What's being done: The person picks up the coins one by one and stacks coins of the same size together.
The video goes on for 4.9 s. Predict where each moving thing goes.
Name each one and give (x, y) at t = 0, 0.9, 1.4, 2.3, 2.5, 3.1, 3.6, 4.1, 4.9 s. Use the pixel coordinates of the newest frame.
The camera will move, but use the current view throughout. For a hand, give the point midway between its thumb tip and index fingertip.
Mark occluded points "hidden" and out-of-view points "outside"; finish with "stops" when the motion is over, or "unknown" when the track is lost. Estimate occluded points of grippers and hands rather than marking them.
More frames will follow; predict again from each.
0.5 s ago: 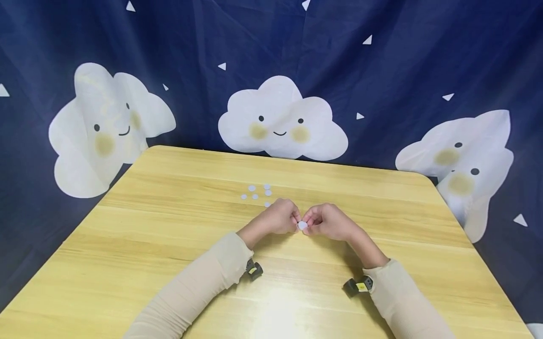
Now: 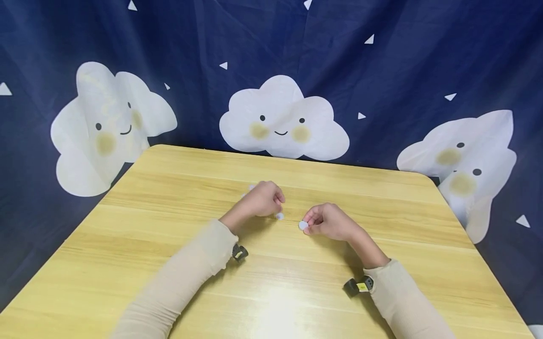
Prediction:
large silver coin: (253, 188) (253, 188) (253, 187) (253, 187) (253, 186) (252, 185) (267, 190) (282, 202) (301, 222)
left hand: (281, 207) (246, 184) (248, 185) (249, 187) (249, 188) (248, 184) (260, 190) (277, 201) (296, 222)

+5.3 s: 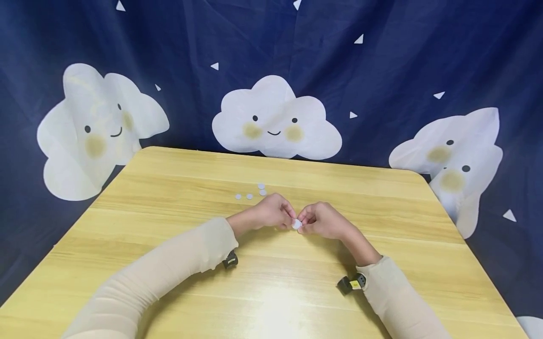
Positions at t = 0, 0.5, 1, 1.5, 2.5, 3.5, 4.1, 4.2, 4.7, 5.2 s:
left hand: (291, 224) (293, 223) (293, 224) (293, 225) (293, 228) (281, 210) (274, 217) (272, 218) (270, 221) (268, 227)

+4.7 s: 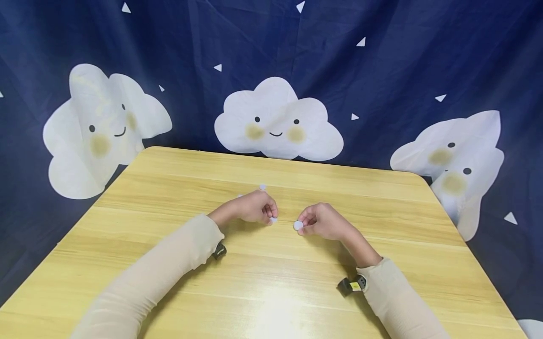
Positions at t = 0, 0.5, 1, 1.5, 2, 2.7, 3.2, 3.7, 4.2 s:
right hand: (298, 231) (298, 231) (297, 231) (299, 230) (295, 212) (273, 194) (265, 194) stops

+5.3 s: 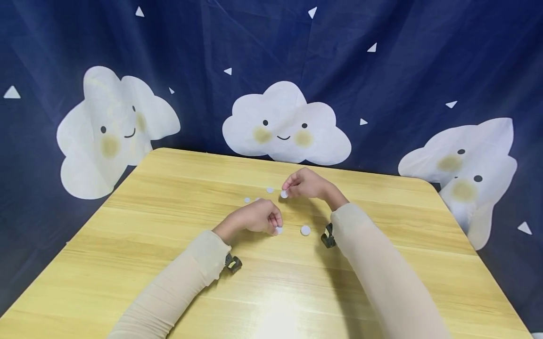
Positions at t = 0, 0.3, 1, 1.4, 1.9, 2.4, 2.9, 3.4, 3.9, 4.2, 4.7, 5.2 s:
medium silver coin: (284, 194) (288, 198) (292, 215) (288, 222) (284, 226) (282, 228) stops
right hand: (285, 193) (288, 198) (292, 214) (289, 221) (286, 223) (284, 225) (282, 226) (284, 228) (282, 231) stops

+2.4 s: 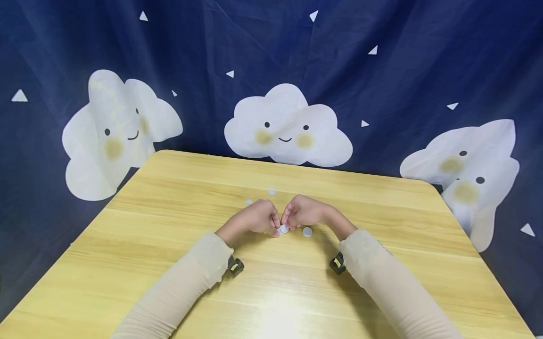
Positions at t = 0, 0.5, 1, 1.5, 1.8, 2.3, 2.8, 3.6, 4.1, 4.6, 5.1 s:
left hand: (276, 234) (276, 234) (275, 234) (274, 234) (274, 234) (274, 234) (270, 224) (263, 191) (267, 191) stops

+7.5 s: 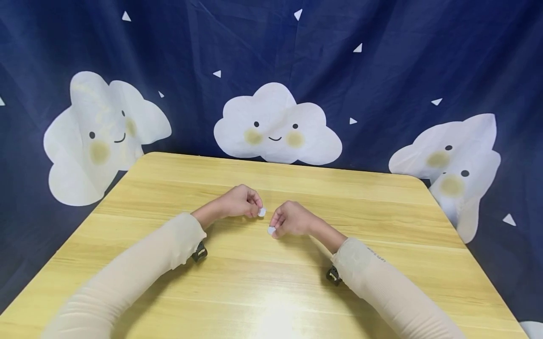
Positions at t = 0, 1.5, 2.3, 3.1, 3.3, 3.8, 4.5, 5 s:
medium silver coin: (262, 212) (271, 228) stops
left hand: (256, 212) (266, 230) (263, 233) (264, 234) (264, 235) (264, 234) (251, 217) (238, 205)

